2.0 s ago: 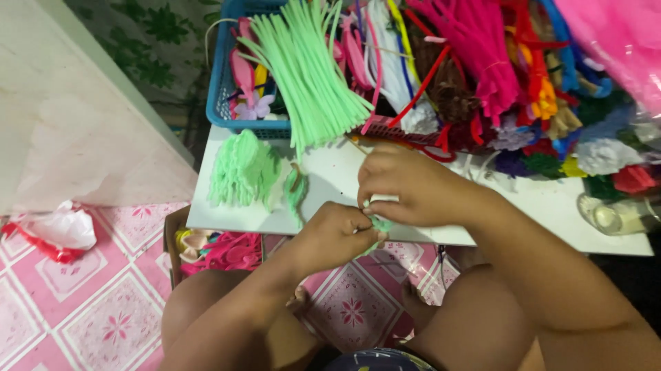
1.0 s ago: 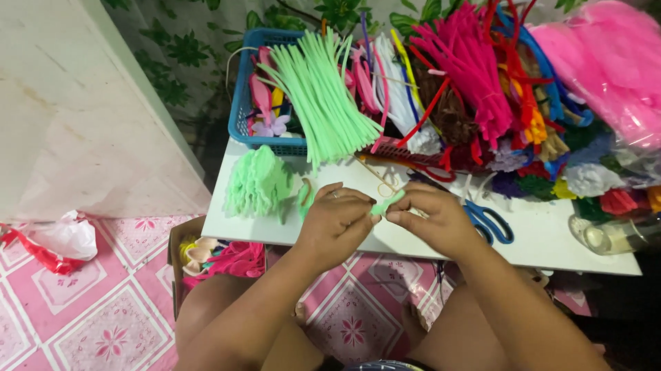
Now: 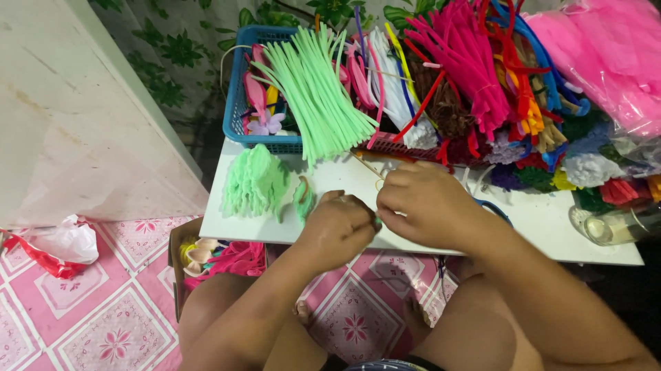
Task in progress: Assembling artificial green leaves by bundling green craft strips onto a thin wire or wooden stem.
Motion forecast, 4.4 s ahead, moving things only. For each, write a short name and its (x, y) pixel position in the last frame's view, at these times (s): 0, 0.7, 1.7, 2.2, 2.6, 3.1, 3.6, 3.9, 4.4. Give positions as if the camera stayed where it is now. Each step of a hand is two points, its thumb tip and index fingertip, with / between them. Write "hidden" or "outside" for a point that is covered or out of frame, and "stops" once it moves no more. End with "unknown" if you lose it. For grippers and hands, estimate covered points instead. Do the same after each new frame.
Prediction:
light green pipe-cleaner leaf: (375, 211) (389, 226) (385, 209) (377, 215) (373, 220) (375, 229) (374, 240) (364, 199) (363, 188)
left hand: (375, 230)/(364, 235) (379, 216)/(380, 217) (387, 224)/(379, 224) (382, 228)/(379, 226) (371, 225)/(375, 229) (385, 227)/(383, 230) (389, 236)/(383, 239) (365, 195)/(359, 203) (363, 189)/(361, 188)
right hand: (378, 208)/(394, 209) (397, 235)/(400, 236) (394, 203)/(395, 197) (387, 212)/(388, 204) (382, 207)/(379, 203) (391, 207)/(382, 204) (389, 220)/(382, 219) (387, 193)/(378, 187) (373, 202)/(377, 204)

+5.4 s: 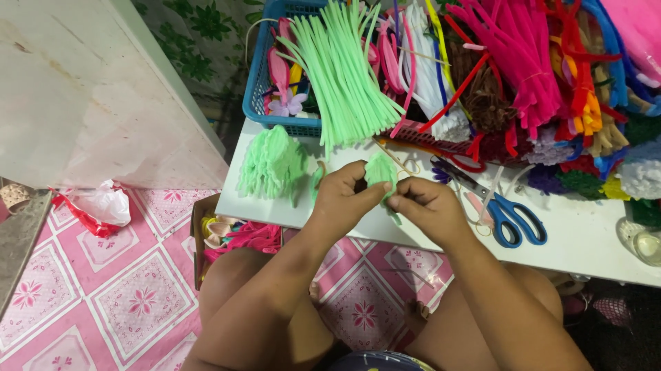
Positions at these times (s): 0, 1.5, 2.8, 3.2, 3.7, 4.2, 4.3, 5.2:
light green pipe-cleaner leaf: (381, 176) (370, 176) (268, 136) (272, 142) hidden hidden hidden hidden
short brown pipe-cleaner piece: (321, 167) (321, 167) (321, 167) (321, 167) (314, 176) (352, 173) (342, 168) (365, 159)
bunch of light green pipe-cleaner leaves: (273, 163) (273, 163) (273, 163) (273, 163) (273, 163) (273, 163) (273, 163) (289, 165)
left hand: (382, 186)/(379, 189) (373, 178)/(361, 189) (262, 145)/(259, 134) (264, 149)/(257, 138) unknown
right hand: (393, 203)/(395, 207) (383, 203)/(380, 209) (366, 211)/(358, 205) (362, 208)/(355, 206) (329, 177)/(325, 172) (363, 172)/(360, 166) (354, 179)/(346, 169) (304, 135)/(308, 135)

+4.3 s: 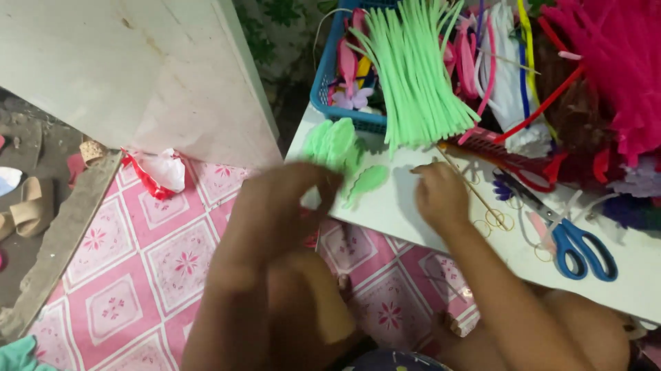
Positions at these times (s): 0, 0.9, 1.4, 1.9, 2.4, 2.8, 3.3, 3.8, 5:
short brown pipe-cleaner piece: (417, 171) (446, 166) (446, 166) (446, 166) (446, 166) (446, 166) (446, 166) hidden hidden
bunch of light green pipe-cleaner leaves: (333, 146) (358, 159) (360, 159) (369, 160) (372, 159) (379, 166) (381, 163) (407, 159) (397, 147)
left hand: (328, 200)/(326, 198) (357, 138)/(356, 135) (352, 143)/(353, 134) (349, 145)/(344, 137) (349, 140)/(353, 137) (359, 153)/(359, 141) (363, 154)/(369, 134) (338, 138)/(340, 125) (328, 142)/(326, 134)
right hand: (422, 183)/(415, 172) (381, 131)/(383, 130) (388, 139)/(389, 135) (398, 136)/(399, 143) (402, 136)/(399, 140) (407, 147)/(404, 148) (411, 148)/(411, 144) (421, 140)/(426, 124) (420, 133)/(414, 126)

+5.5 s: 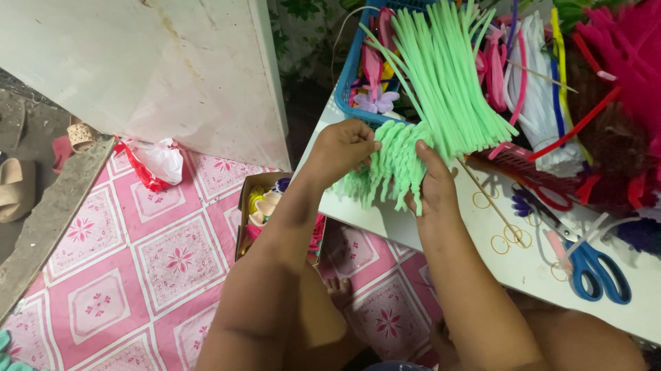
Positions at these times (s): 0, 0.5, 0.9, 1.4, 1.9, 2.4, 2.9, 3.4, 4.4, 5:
bunch of light green pipe-cleaner leaves: (397, 158) (408, 157) (402, 160) (405, 168) (411, 164) (416, 162) (411, 160) (416, 162) (400, 150) (385, 140)
left hand: (371, 145)/(373, 143) (354, 156)/(346, 146) (375, 153)/(374, 145) (378, 154)/(380, 151) (396, 167)/(384, 140) (408, 170)/(388, 136) (405, 174)/(386, 130) (379, 146)/(375, 123) (370, 132)/(375, 137) (402, 150)/(365, 83)
right hand: (422, 136)/(409, 154) (439, 134)/(422, 152) (435, 141)/(416, 152) (440, 145)/(420, 152) (441, 142)/(422, 149) (445, 153)/(428, 140) (443, 156)/(423, 144) (439, 147)/(445, 121) (416, 136)/(430, 110) (452, 136)/(398, 90)

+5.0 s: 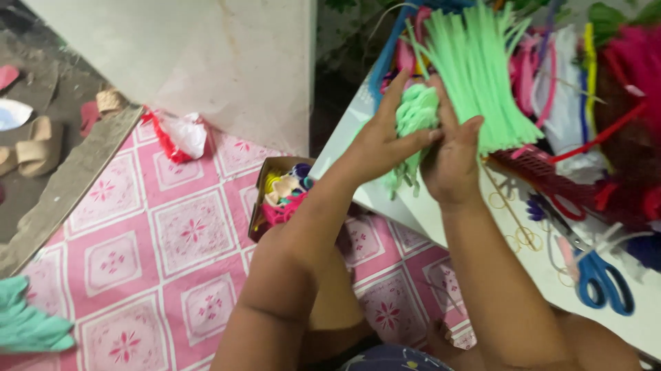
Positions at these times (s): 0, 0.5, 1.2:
bunch of light green pipe-cleaner leaves: (415, 126) (242, 167) (260, 237)
left hand: (430, 137)/(401, 71) (246, 165)/(222, 144) (261, 241)/(252, 241)
right hand: (484, 123)/(432, 79) (446, 188)/(424, 171) (448, 187)/(433, 178)

